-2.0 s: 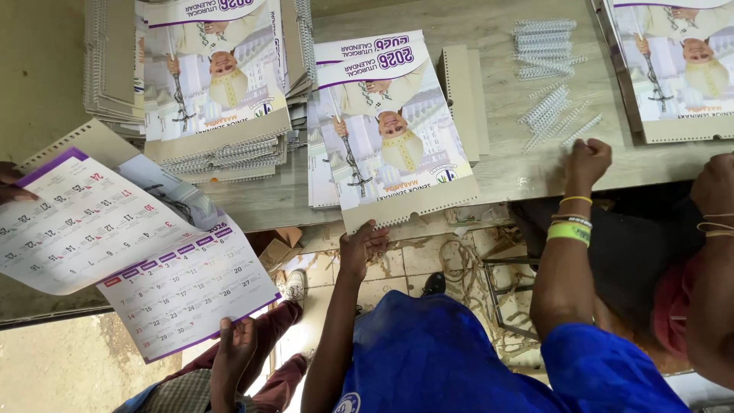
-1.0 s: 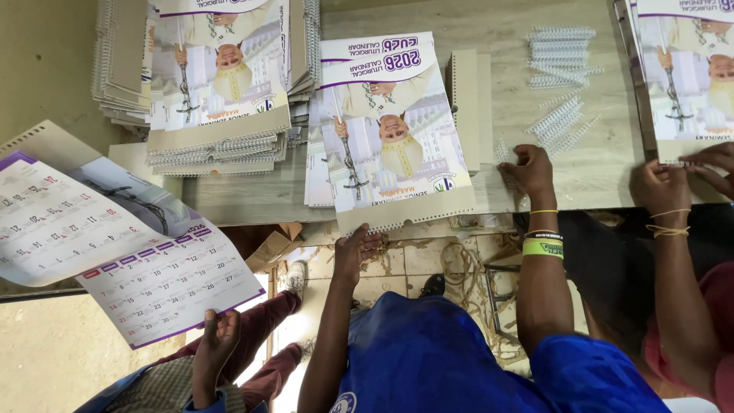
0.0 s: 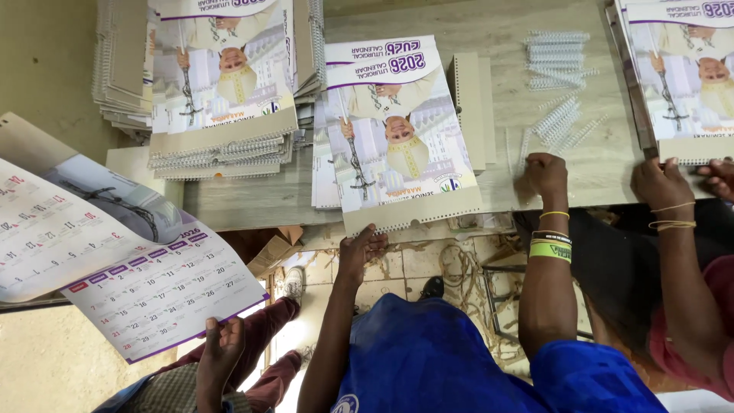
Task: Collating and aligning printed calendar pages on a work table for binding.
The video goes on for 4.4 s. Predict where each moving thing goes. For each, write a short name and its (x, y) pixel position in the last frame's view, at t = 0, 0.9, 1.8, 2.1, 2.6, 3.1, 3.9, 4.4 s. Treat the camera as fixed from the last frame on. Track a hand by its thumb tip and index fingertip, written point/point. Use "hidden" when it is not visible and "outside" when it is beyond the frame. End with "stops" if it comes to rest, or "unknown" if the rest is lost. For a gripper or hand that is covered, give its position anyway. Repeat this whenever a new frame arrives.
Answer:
2026 calendar with cardboard header: (400, 141) (396, 141) (394, 141) (396, 140) (397, 141) (401, 146) (191, 7) (221, 59)
white wire binding coil: (524, 149) (497, 140) (439, 221) (440, 220) (442, 218) (452, 222) (253, 108) hidden
left hand: (372, 226)/(379, 231) (367, 223)/(371, 232) (414, 221)/(415, 227) (417, 222)/(414, 229) (418, 219)/(414, 227) (390, 228)/(399, 232) (148, 103)/(141, 126) (176, 126)/(126, 129)
right hand: (532, 163)/(526, 158) (493, 155)/(487, 160) (435, 214)/(458, 201) (431, 214)/(426, 231) (460, 208)/(461, 214) (456, 205)/(463, 226) (258, 90)/(253, 122) (254, 124)/(250, 138)

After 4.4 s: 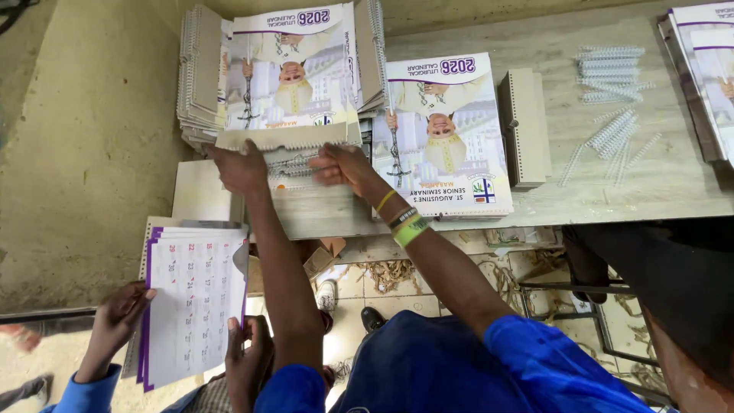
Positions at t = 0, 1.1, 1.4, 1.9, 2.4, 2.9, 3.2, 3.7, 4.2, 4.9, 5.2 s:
2026 calendar page set (second): (443, 135) (444, 135) (444, 134) (459, 180) (481, 140) (474, 116) (480, 149) (445, 157) (449, 158) (453, 155) (455, 154)
punched cardboard strip: hidden hidden hidden hidden hidden hidden hidden (537, 124) (533, 125) (478, 187) (472, 182)
left hand: (246, 143)/(203, 146) (473, 216)/(469, 200) (472, 193)/(467, 195) (490, 257)/(485, 257) (419, 147)/(420, 172) (404, 168)/(411, 178) (415, 177)/(412, 175) (384, 217)/(385, 219) (388, 219)/(389, 222) (400, 225)/(403, 227) (405, 226)/(409, 228)
right hand: (326, 142)/(319, 155) (523, 211)/(519, 194) (513, 200)/(508, 181) (513, 170)/(508, 168) (556, 154)/(545, 149) (533, 177)/(523, 169) (550, 185)/(547, 166) (540, 167)/(534, 153) (542, 179)/(528, 172) (564, 204)/(551, 200) (531, 206)/(544, 196)

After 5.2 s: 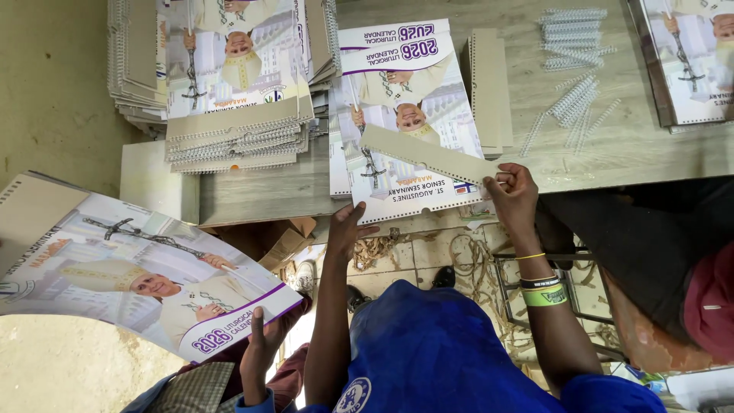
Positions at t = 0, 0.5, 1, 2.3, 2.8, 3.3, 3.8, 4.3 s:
punched cardboard strip: (428, 155) (426, 195) (422, 196) (417, 200) (417, 197) (419, 200) (420, 197) (422, 194)
white wire binding coil: (532, 134) (532, 134) (532, 134) (532, 134) (507, 128) (513, 145) (351, 233) (357, 229)
left hand: (363, 203)/(368, 205) (356, 210)/(363, 213) (354, 208)/(362, 215) (350, 209)/(357, 216) (349, 207)/(358, 214) (352, 208)/(359, 215) (353, 208)/(361, 212) (357, 207)/(366, 211)
right hand: (485, 178)/(498, 167) (497, 181)/(495, 171) (490, 182)/(488, 174) (542, 148)/(545, 141) (521, 130)/(521, 136) (525, 145)/(530, 141) (401, 218)/(387, 212) (378, 222)/(376, 221)

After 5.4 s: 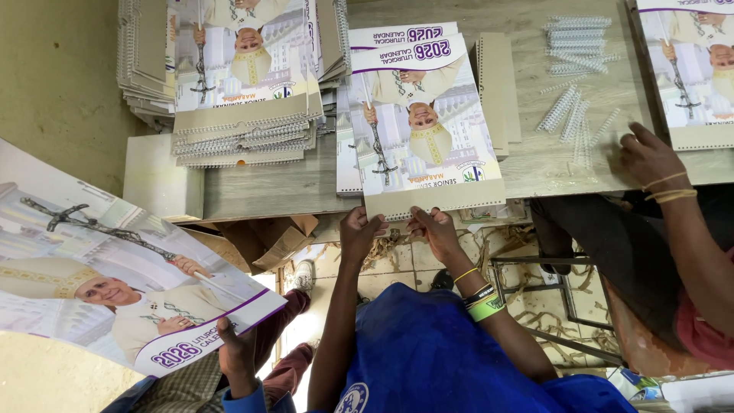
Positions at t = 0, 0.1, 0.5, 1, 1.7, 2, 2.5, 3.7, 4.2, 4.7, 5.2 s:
2026 calendar page set (second): (423, 125) (424, 125) (424, 127) (416, 126) (409, 128) (413, 129) (414, 125) (415, 133) (286, 5) (234, 53) (234, 53)
punched cardboard strip: (435, 198) (435, 199) (434, 199) (422, 197) (409, 204) (411, 204) (413, 202) (413, 208) (294, 112) (246, 117) (246, 117)
white wire binding coil: (396, 216) (397, 217) (399, 219) (390, 216) (374, 219) (375, 218) (377, 216) (375, 222) (229, 132) hidden hidden
white wire binding coil: hidden hidden hidden hidden (489, 188) (456, 209) (456, 211) (454, 220) (340, 132) hidden hidden
left hand: (383, 215)/(377, 212) (380, 213)/(376, 212) (395, 208)/(398, 215) (397, 207)/(397, 209) (421, 203)/(426, 209) (423, 205)/(429, 212) (432, 208)/(433, 218) (388, 212)/(382, 230) (225, 130)/(256, 134) (188, 120)/(208, 136) (427, 191)/(429, 181)
right hand: (414, 208)/(423, 216) (422, 207)/(426, 217) (428, 197)/(423, 228) (599, 132)/(610, 128) (500, 185)/(491, 185) (456, 213)/(446, 213) (441, 221)/(441, 219) (464, 203)/(450, 232) (351, 112)/(338, 152) (276, 127)/(272, 137) (378, 244)/(370, 242)

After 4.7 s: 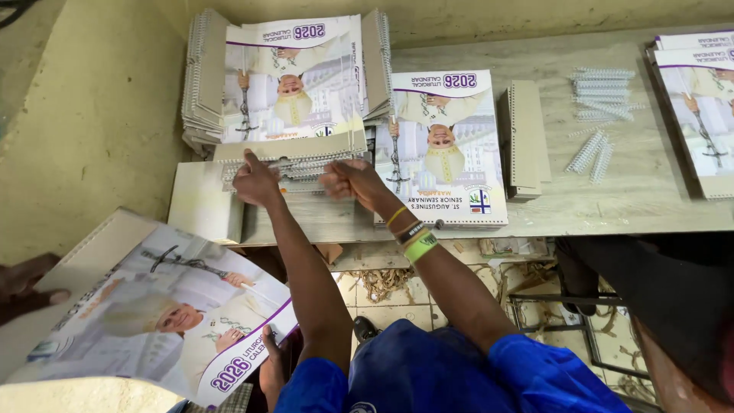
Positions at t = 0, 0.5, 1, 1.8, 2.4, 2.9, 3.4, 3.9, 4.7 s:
2026 calendar page set (third): (442, 147) (442, 147) (453, 147) (495, 192) (479, 139) (478, 191) (446, 169) stops
left hand: (250, 151)/(264, 167) (466, 226)/(469, 217) (435, 177)/(438, 179) (418, 194)/(421, 191) (398, 185)/(400, 182) (414, 207)/(410, 205) (383, 230)/(385, 232) stops
right hand: (332, 161)/(326, 170) (417, 276)/(408, 273) (493, 219)/(470, 220) (564, 203)/(558, 186) (529, 192)/(518, 180) (531, 213)/(524, 200) (521, 167)/(518, 160) (521, 175)/(515, 168) (505, 190)/(517, 175)

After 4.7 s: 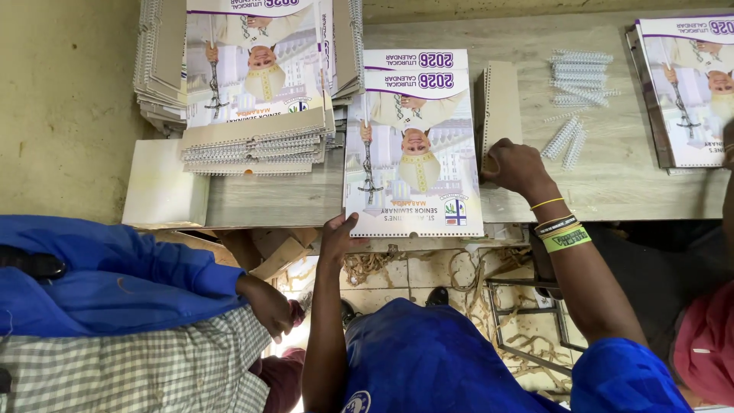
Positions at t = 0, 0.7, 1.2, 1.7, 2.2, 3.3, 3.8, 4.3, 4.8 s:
punched cardboard strip: (502, 115) (503, 117) (432, 200) (560, 78) (560, 81) (462, 137) (505, 91) (497, 111) (476, 155)
punched cardboard strip: hidden hidden hidden hidden hidden (490, 139) (540, 79) (504, 108) (504, 108)
right hand: (479, 174)/(492, 159) (494, 169)/(493, 158) (502, 210)/(492, 192) (576, 163)/(583, 150) (583, 124)/(588, 138) (495, 180)/(504, 181) (541, 155)/(554, 154) (523, 164)/(520, 162) (518, 230)/(527, 217)

